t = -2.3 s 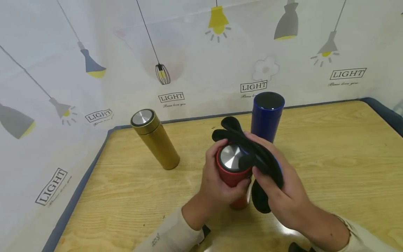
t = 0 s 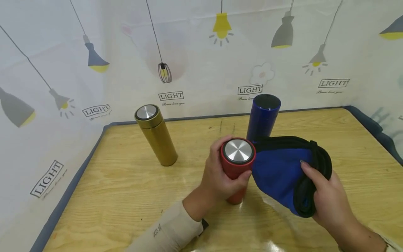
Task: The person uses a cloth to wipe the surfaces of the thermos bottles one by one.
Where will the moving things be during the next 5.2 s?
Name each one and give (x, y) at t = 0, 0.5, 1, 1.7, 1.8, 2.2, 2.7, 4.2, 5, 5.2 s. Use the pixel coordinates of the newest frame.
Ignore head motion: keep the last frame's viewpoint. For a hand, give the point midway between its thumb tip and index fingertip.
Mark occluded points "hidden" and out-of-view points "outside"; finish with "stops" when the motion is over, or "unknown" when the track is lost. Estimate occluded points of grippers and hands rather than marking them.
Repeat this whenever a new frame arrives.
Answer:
red thermos bottle: (237, 167) (235, 158) (231, 151) (216, 145) (211, 144) (218, 156) (217, 155) (247, 176) (243, 170) (243, 170)
blue cloth with black trim: hidden hidden (282, 178) (262, 177) (261, 178) (255, 187) (255, 189) (273, 141) stops
left hand: (238, 152) (237, 142) (232, 134) (210, 127) (204, 126) (202, 139) (200, 139) (256, 154) (251, 149) (250, 149)

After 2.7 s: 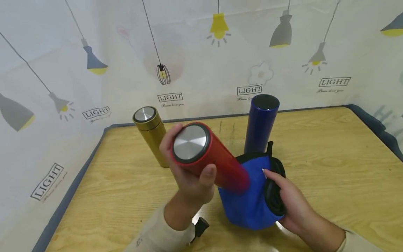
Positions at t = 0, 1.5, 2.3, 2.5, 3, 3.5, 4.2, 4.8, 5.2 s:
red thermos bottle: (210, 157) (246, 176) (242, 170) (242, 170) (240, 168) (233, 158) (210, 135) (195, 125) (191, 124)
blue cloth with black trim: (254, 190) (270, 142) (270, 144) (268, 145) (269, 144) (274, 144) (270, 148) (260, 161) (249, 182)
left hand: (195, 142) (253, 155) (249, 150) (248, 151) (248, 149) (237, 139) (208, 119) (192, 108) (187, 109)
right hand: (257, 168) (271, 141) (267, 144) (266, 145) (268, 145) (275, 141) (274, 142) (266, 150) (246, 161)

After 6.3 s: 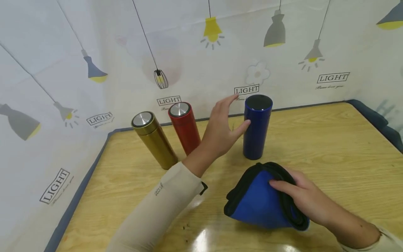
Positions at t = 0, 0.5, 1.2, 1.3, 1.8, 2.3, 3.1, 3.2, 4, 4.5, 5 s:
blue thermos bottle: (256, 127) (258, 126) (239, 130) (234, 134) (219, 148) (225, 160) (239, 163) stops
blue cloth with black trim: (264, 197) (262, 197) (251, 194) (253, 191) (266, 174) (268, 167) (262, 151) (263, 152) (269, 140) (260, 157) (257, 160)
left hand: (243, 108) (260, 102) (243, 109) (237, 112) (220, 128) (228, 144) (240, 152) (239, 150) (238, 151) stops
right hand: (262, 173) (259, 174) (253, 173) (254, 169) (271, 158) (270, 156) (260, 137) (259, 138) (269, 126) (254, 143) (246, 159)

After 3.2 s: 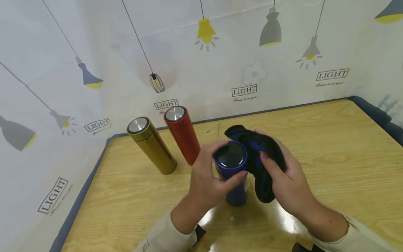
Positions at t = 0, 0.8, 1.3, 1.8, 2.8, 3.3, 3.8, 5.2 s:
blue cloth with black trim: (261, 155) (267, 142) (258, 160) (256, 163) (256, 166) (258, 164) (257, 170) (256, 168)
right hand: (256, 141) (267, 128) (251, 146) (244, 163) (247, 165) (252, 155) (247, 158) (247, 157)

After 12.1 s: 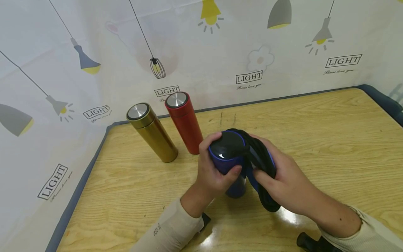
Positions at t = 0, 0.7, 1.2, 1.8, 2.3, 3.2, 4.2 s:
blue cloth with black trim: (257, 162) (257, 162) (256, 162) (256, 162) (257, 163) (260, 146) (243, 145)
right hand: (246, 151) (246, 151) (245, 152) (245, 152) (246, 151) (258, 136) (239, 156)

